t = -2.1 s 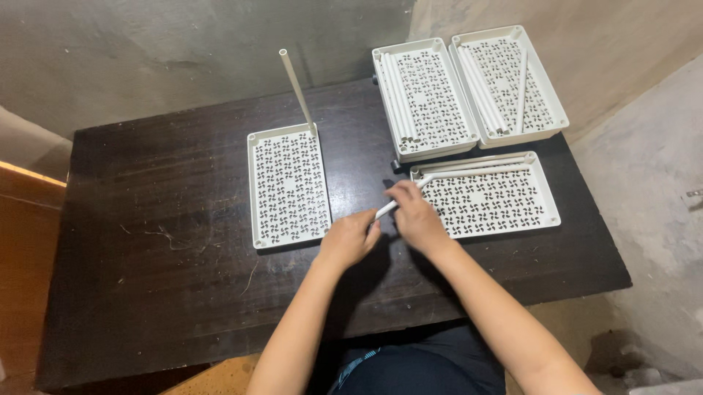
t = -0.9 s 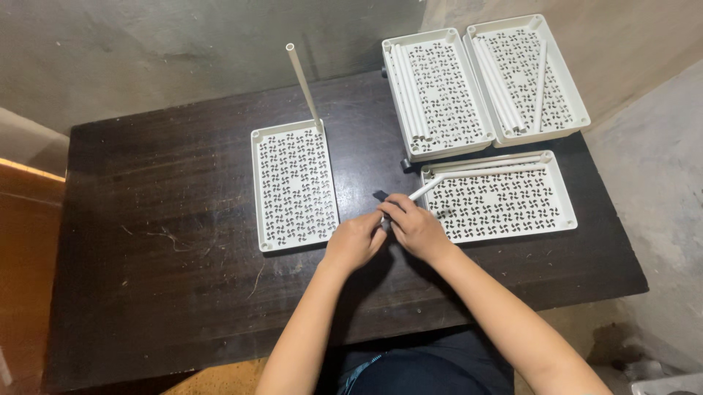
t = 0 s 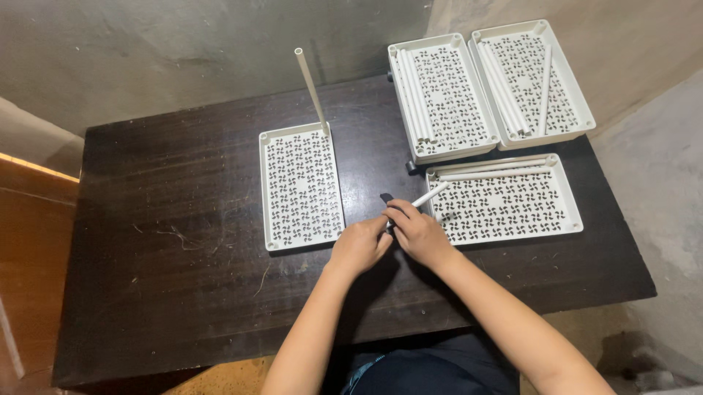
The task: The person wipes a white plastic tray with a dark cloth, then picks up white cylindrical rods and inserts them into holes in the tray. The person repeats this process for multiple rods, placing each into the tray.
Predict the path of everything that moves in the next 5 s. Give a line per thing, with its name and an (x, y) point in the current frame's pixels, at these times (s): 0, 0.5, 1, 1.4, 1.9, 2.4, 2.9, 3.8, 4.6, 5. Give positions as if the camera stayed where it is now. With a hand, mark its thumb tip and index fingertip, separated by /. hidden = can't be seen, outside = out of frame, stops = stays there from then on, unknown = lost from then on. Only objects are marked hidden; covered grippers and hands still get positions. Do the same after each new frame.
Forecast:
white cylindrical rod: (408, 210) (401, 212) (396, 216) (397, 214) (398, 213) (393, 210) (395, 210) (410, 203) (399, 210) (387, 201)
dark cloth: (389, 201) (381, 205) (380, 209) (391, 206) (394, 206) (414, 204) (417, 203) (409, 198) (399, 215) (418, 215)
left hand: (389, 234)/(386, 225) (384, 236)/(379, 228) (379, 240)/(374, 232) (381, 235)/(378, 224) (376, 231)/(388, 214) (377, 225)/(376, 217) (375, 226)/(374, 218) (390, 215)/(389, 209) (393, 228)/(388, 201) (417, 219)/(421, 187)
right hand: (396, 227)/(389, 211) (391, 230)/(381, 211) (390, 231)/(376, 213) (395, 225)/(383, 208) (401, 221)/(391, 200) (415, 213)/(406, 188) (420, 208)/(414, 183) (412, 211)/(405, 187) (410, 224)/(407, 203) (415, 213)/(421, 174)

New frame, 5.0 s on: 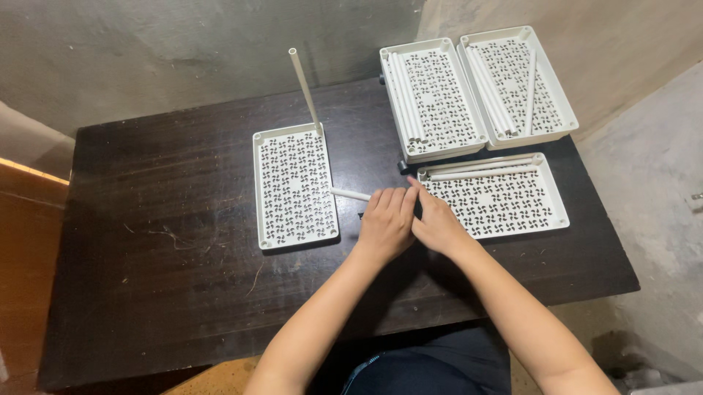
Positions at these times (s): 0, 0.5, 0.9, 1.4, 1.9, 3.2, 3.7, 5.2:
white perforated plastic tray: (294, 185) (294, 185) (294, 185) (294, 185) (288, 187) (289, 162) (293, 161) (296, 164)
white cylindrical rod: (380, 200) (379, 218) (396, 210) (421, 183) (351, 187) (338, 183) (328, 181) (331, 182)
dark cloth: (411, 214) (401, 215) (375, 214) (410, 217) (400, 211) stops
left hand: (410, 217)/(414, 185) (405, 226)/(384, 217) (381, 222)/(359, 221) (418, 236)/(407, 192) (335, 250)/(328, 197) (344, 206)/(345, 198) (337, 198)/(336, 176) (344, 204)/(342, 178)
right hand: (408, 212)/(414, 173) (412, 228)/(400, 198) (436, 206)/(442, 198) (441, 199)/(436, 184) (348, 206)/(345, 195) (322, 168)/(336, 188) (309, 185)/(319, 182) (318, 175)/(324, 181)

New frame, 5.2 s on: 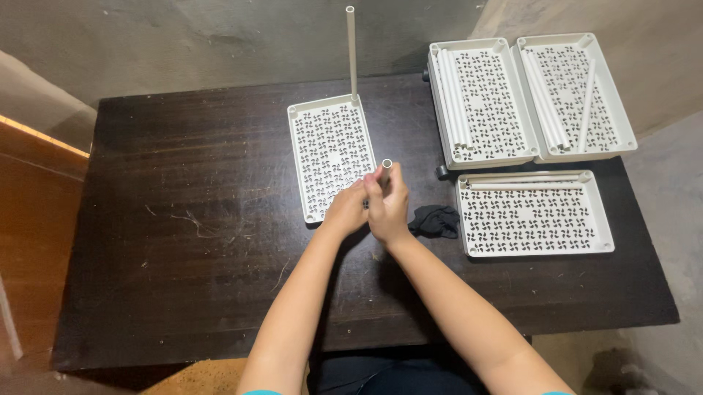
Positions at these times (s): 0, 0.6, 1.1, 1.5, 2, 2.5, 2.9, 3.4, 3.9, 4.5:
white cylindrical rod: (383, 185) (386, 185) (411, 178) stops
white cylindrical rod: (524, 185) (524, 185) (524, 185) (519, 176) (511, 200) (406, 220) (358, 233) (380, 231) (385, 226) (402, 221)
dark cloth: (435, 222) (435, 222) (435, 222) (435, 222) (435, 222) (435, 222) (436, 210) (425, 233) (411, 231) (412, 229)
left hand: (379, 205)/(379, 176) (374, 201)/(369, 189) (487, 204)/(481, 195) (503, 204)/(500, 187) (507, 217)/(516, 192) (405, 239)/(401, 223) (366, 245)/(360, 234) (391, 243)/(388, 231) (398, 237)/(393, 225) (405, 236)/(398, 230)
right hand: (369, 176)/(372, 183) (366, 180)/(370, 178) (497, 190)/(497, 182) (527, 193)/(533, 179) (534, 207)/(532, 195) (459, 215)/(465, 203) (441, 218)/(441, 200) (419, 243)/(423, 226) (424, 234)/(413, 218) (426, 236)/(413, 220)

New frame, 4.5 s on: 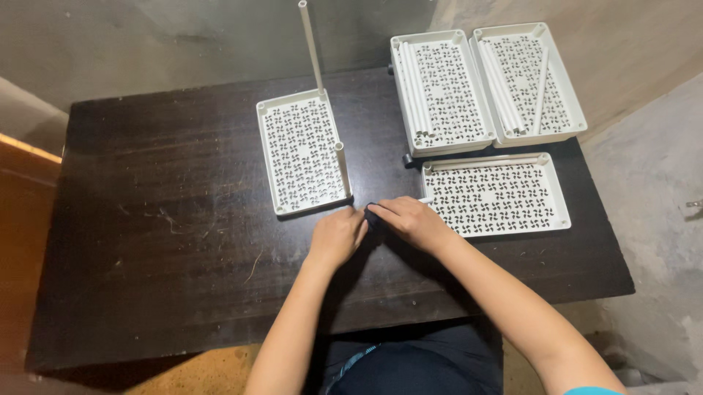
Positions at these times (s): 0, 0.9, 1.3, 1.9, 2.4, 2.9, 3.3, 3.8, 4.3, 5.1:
white cylindrical rod: (373, 213) (368, 212) (371, 198) (373, 207) (382, 206) (380, 209) (379, 206) (381, 212) (389, 210) (388, 210)
dark cloth: (372, 214) (390, 212) (398, 199) (377, 210) (373, 218) (390, 214) (396, 211) (389, 217) (369, 214) (369, 210)
left hand: (368, 221)/(361, 217) (356, 221)/(346, 211) (361, 204)/(353, 187) (366, 213)/(362, 206) (366, 208)/(365, 198) (376, 220)/(377, 204) (404, 217)/(384, 208) (400, 222)/(383, 210) (372, 224)/(356, 213) (374, 215)/(350, 220)
right hand: (386, 220)/(373, 205) (405, 215)/(394, 199) (409, 202)/(399, 182) (390, 210)/(379, 192) (394, 213)/(379, 199) (406, 220)/(404, 201) (404, 217)/(401, 207) (397, 222)/(406, 214) (408, 214)/(419, 216) (398, 215)/(406, 210)

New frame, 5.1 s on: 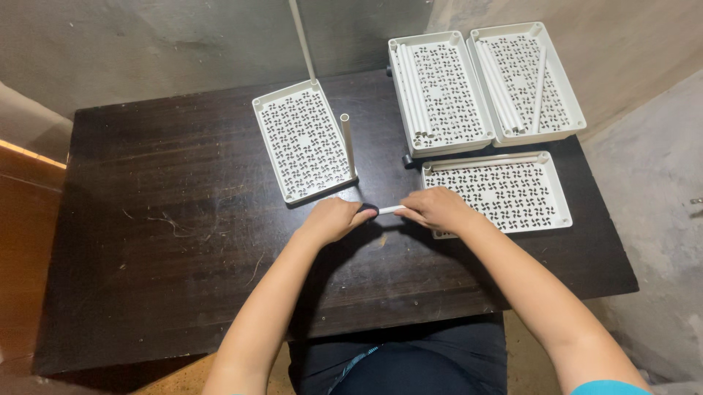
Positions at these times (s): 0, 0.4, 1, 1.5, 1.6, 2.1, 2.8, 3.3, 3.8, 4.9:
white cylindrical rod: (389, 210) (389, 206) (380, 211) (380, 205) (380, 205) (366, 205) (369, 190) (346, 197) (352, 197) (354, 195)
dark cloth: (368, 210) (366, 208) (384, 206) (358, 202) (366, 201) (376, 198) (350, 187) (360, 189) (356, 192) (339, 198)
left hand: (373, 215)/(350, 220) (368, 209)/(351, 218) (388, 213)/(368, 210) (363, 205)/(342, 209) (372, 203)/(352, 208) (380, 199)/(362, 203) (355, 184)/(341, 192) (362, 190)/(345, 197) (359, 191)/(343, 197) (342, 189)/(328, 202)
right hand: (397, 214)/(405, 210) (402, 211)/(411, 203) (400, 207)/(412, 221) (410, 205)/(418, 211) (401, 206)/(412, 210) (386, 202)/(399, 196) (388, 194)/(400, 188) (370, 199)/(379, 193) (374, 198)/(383, 194) (373, 200)/(379, 187)

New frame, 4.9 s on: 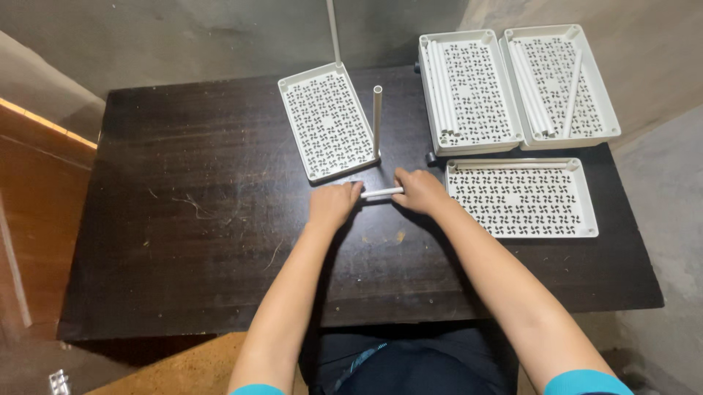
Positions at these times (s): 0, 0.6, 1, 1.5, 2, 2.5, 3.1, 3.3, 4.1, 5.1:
white cylindrical rod: (373, 193) (374, 195) (357, 199) (366, 195) (364, 197) (366, 195) (364, 195) (359, 195) (360, 193) (359, 187)
dark cloth: (358, 194) (377, 192) (383, 195) (392, 191) (390, 194) (396, 190) (395, 190) (394, 185) (404, 179) (409, 165)
left hand: (362, 186)/(347, 198) (377, 203)/(366, 173) (366, 202)/(356, 194) (359, 205)/(355, 195) (363, 203)/(352, 198) (362, 202)/(352, 196) (362, 202)/(355, 193) (359, 200)/(352, 193) (356, 199)/(350, 193) (355, 197)/(351, 186)
right hand: (392, 199)/(399, 186) (373, 198)/(370, 173) (393, 193)/(385, 178) (396, 197)/(387, 179) (393, 196)/(393, 183) (400, 193)/(402, 182) (389, 198)/(413, 187) (384, 187)/(415, 181) (397, 172)/(412, 180) (403, 167)/(413, 164)

